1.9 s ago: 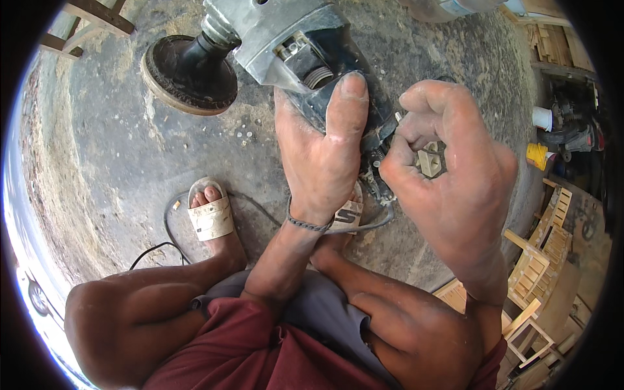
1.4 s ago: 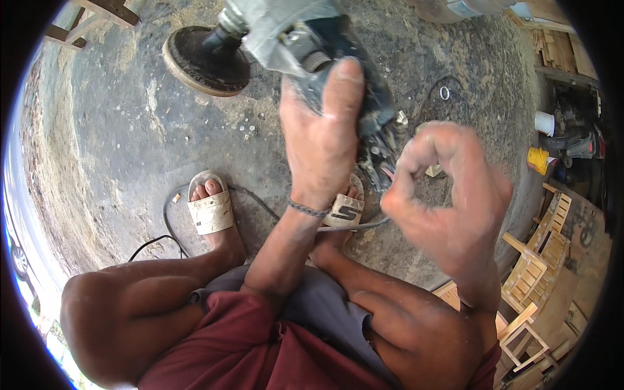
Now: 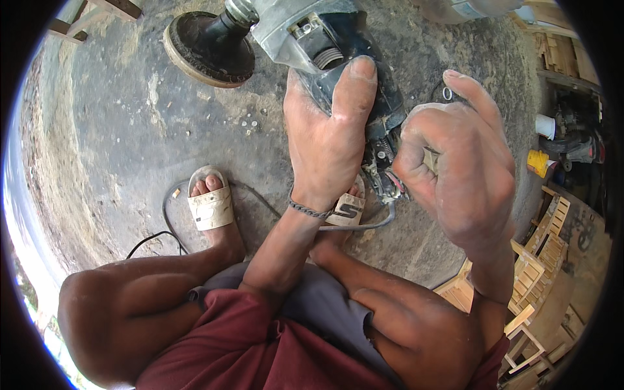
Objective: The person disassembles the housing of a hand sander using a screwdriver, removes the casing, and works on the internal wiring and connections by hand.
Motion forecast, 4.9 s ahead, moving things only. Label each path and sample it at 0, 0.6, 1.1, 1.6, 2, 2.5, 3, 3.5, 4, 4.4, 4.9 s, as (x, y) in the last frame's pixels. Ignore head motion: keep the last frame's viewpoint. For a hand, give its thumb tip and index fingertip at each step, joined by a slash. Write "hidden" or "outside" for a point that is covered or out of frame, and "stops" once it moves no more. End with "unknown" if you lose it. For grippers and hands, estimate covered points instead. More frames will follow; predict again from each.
blue and grey hand sander: (331, 51) (312, 44) (325, 45) (333, 48) (326, 47) (329, 46) (331, 46) (334, 46) (307, 47) (318, 49) (319, 46)
left hand: (367, 63)/(350, 49) (308, 52)/(334, 52) (321, 57)/(349, 62) (350, 60)/(353, 56) (332, 53)/(349, 57) (347, 54)/(348, 51) (357, 55)/(347, 48) (354, 53)/(349, 50) (302, 51)/(325, 51) (313, 55)/(333, 53) (314, 55)/(335, 50)
right hand: (418, 133)/(416, 127) (421, 148)/(445, 117) (407, 137)/(420, 119) (408, 135)/(414, 126) (415, 149)/(435, 123) (414, 133)/(427, 125) (413, 128)/(430, 132) (421, 125)/(446, 137) (398, 126)/(429, 119) (395, 125)/(422, 109) (406, 125)/(418, 120)

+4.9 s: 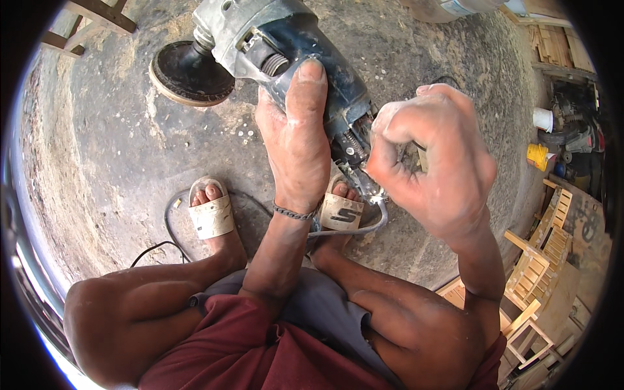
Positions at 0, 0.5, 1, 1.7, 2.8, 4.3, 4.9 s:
blue and grey hand sander: (300, 57) (299, 63) (246, 69) (251, 97) (253, 102) stops
left hand: (294, 66)/(317, 59) (292, 62)/(315, 53) (241, 53)/(250, 53) (253, 86)/(252, 94) (261, 99)/(247, 128) (259, 101)/(240, 126) (259, 101)/(240, 125)
right hand: (388, 128)/(394, 123) (385, 125)/(391, 107) (421, 153)/(418, 149) (417, 165)/(417, 160) (411, 155)/(413, 152) (294, 120)/(295, 115) (293, 118)/(298, 118)

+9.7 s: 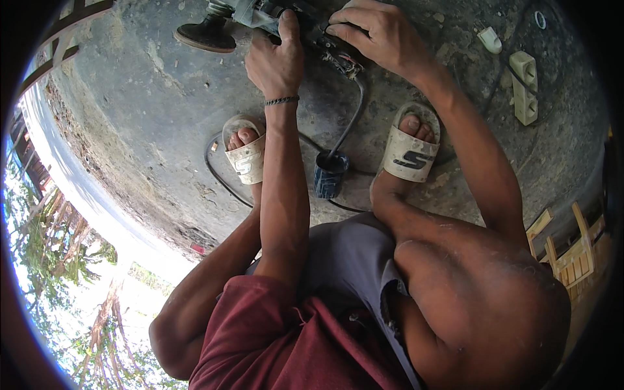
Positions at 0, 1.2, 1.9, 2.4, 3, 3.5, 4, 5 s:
left hand: (285, 12)/(269, 39) (284, 13)/(271, 41) (303, 28)/(277, 61) (317, 43)/(287, 73) (329, 51)/(301, 73) stops

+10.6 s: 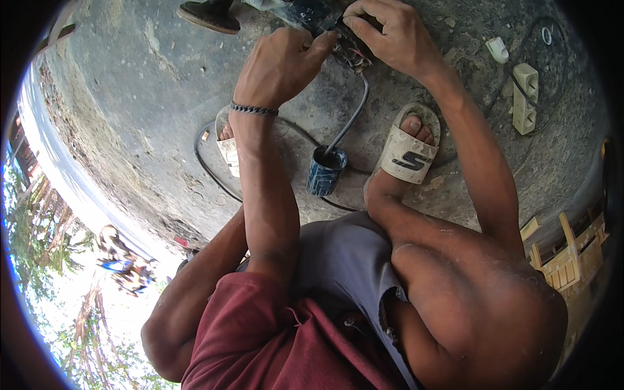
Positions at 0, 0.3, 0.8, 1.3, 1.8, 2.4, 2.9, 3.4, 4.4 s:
blue and grey hand sander: (301, 10) (302, 10) (306, 10) (306, 10) (306, 10) (306, 10) (305, 9) (305, 9) (309, 28)
right hand: (354, 19)/(356, 24) (353, 16)/(355, 24) (362, 10)/(362, 19) (361, 14)/(361, 20) (358, 20)/(358, 22) (360, 22)/(358, 24) (360, 13)/(359, 16) (360, 14)/(359, 16) (395, 23)/(393, 18)

